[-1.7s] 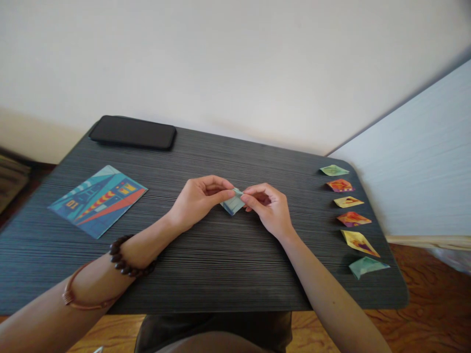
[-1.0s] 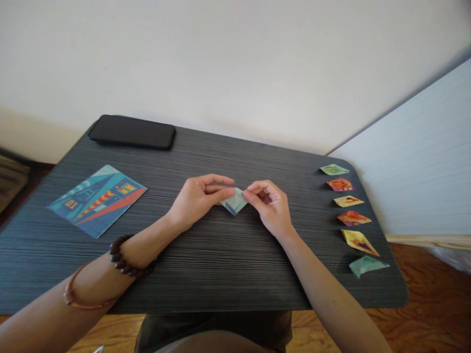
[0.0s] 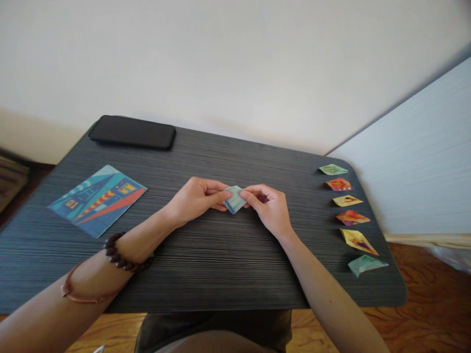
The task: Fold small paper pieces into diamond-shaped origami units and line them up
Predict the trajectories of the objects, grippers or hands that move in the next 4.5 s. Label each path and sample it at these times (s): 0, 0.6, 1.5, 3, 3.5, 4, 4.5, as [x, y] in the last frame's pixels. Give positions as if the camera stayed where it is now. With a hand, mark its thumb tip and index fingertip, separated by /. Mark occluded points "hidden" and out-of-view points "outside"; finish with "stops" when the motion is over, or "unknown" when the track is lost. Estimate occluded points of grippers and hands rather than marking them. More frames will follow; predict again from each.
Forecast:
left hand: [235, 196]/[237, 192] [236, 203]/[235, 200] [235, 195]/[233, 196] [230, 209]/[236, 203] [231, 207]/[237, 194] [230, 206]/[234, 193] [227, 205]/[228, 200]
right hand: [243, 194]/[242, 195] [242, 197]/[241, 199] [239, 201]/[238, 203] [248, 200]/[244, 196] [236, 213]/[241, 198] [238, 212]/[240, 196] [244, 211]/[243, 200]

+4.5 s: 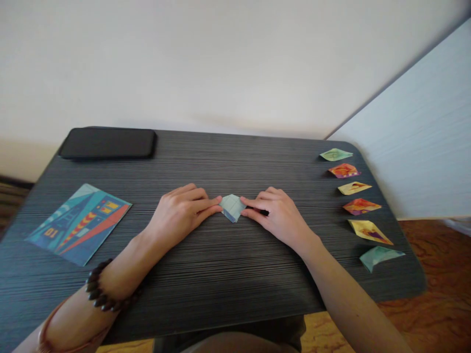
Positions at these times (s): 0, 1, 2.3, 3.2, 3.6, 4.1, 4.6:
left hand: [221, 210]/[222, 204] [222, 209]/[225, 206] [222, 199]/[216, 199] [221, 198]/[228, 192] [219, 197]/[228, 192] [220, 201]/[230, 196] [217, 199]/[231, 197]
right hand: [240, 214]/[238, 201] [241, 207]/[238, 198] [239, 194]/[246, 200] [234, 198]/[245, 196] [246, 198]/[246, 195] [240, 199]/[238, 198] [245, 200]/[237, 197]

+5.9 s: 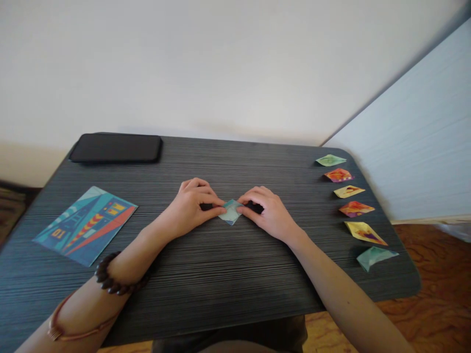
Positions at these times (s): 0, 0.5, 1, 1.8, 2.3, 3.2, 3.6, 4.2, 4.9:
light teal folded origami paper: [231, 212] [230, 214] [230, 214] [231, 213] [230, 217] [230, 218] [231, 217] [233, 215] [225, 202]
left hand: [225, 211]/[225, 207] [219, 210]/[227, 206] [215, 214]/[226, 212] [215, 213]/[227, 212] [216, 213]/[226, 212] [213, 218]/[226, 218] [228, 220]/[220, 219] [230, 222]/[219, 219] [223, 206]/[223, 198]
right hand: [240, 209]/[238, 206] [243, 209]/[234, 207] [246, 213]/[237, 209] [247, 211]/[240, 208] [245, 214]/[242, 212] [247, 217]/[238, 215] [246, 219]/[238, 217] [252, 213]/[246, 214] [231, 199]/[232, 194]

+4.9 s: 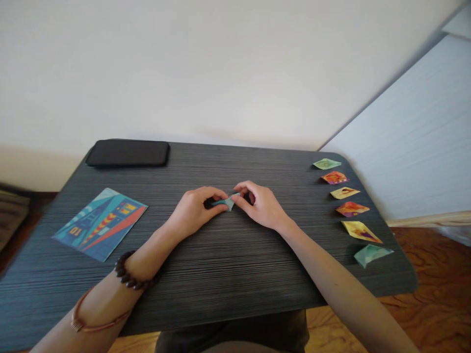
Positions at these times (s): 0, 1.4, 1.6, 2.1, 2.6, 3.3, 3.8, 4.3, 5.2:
light teal folded origami paper: [228, 203] [232, 216] [231, 214] [231, 215] [228, 209] [225, 205] [229, 199] [227, 201] [229, 207]
left hand: [226, 206]/[227, 199] [230, 210]/[231, 212] [229, 209]/[231, 211] [225, 211]/[229, 209] [228, 203]/[227, 214] [230, 213]/[228, 211] [227, 193]/[227, 194] [225, 198]/[220, 204] [232, 202]/[236, 197]
right hand: [234, 200]/[235, 196] [234, 211]/[234, 216] [236, 210]/[234, 218] [237, 213]/[245, 225] [236, 207]/[239, 220] [235, 211]/[237, 221] [236, 208]/[246, 219] [240, 207]/[242, 220] [231, 213]/[239, 218]

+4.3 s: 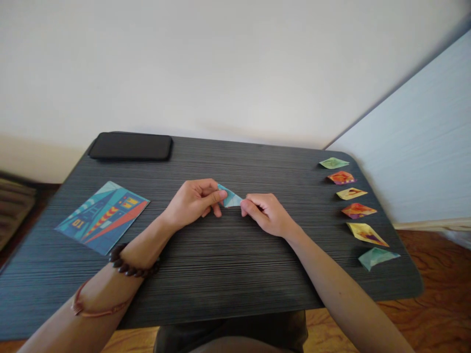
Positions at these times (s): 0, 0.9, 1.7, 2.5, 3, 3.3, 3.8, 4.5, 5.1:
left hand: [228, 194]/[223, 201] [235, 199]/[239, 194] [231, 191]/[225, 186] [236, 199]/[236, 193] [235, 198]/[234, 193] [229, 199]/[229, 188] [223, 197]/[217, 204] [226, 200]/[220, 206] [228, 202]/[219, 209]
right hand: [243, 204]/[245, 217] [234, 210]/[242, 215] [234, 207]/[241, 213] [236, 209]/[240, 218] [234, 209]/[242, 218] [238, 202]/[245, 213] [242, 198]/[247, 210] [236, 204]/[243, 211] [238, 203]/[244, 209]

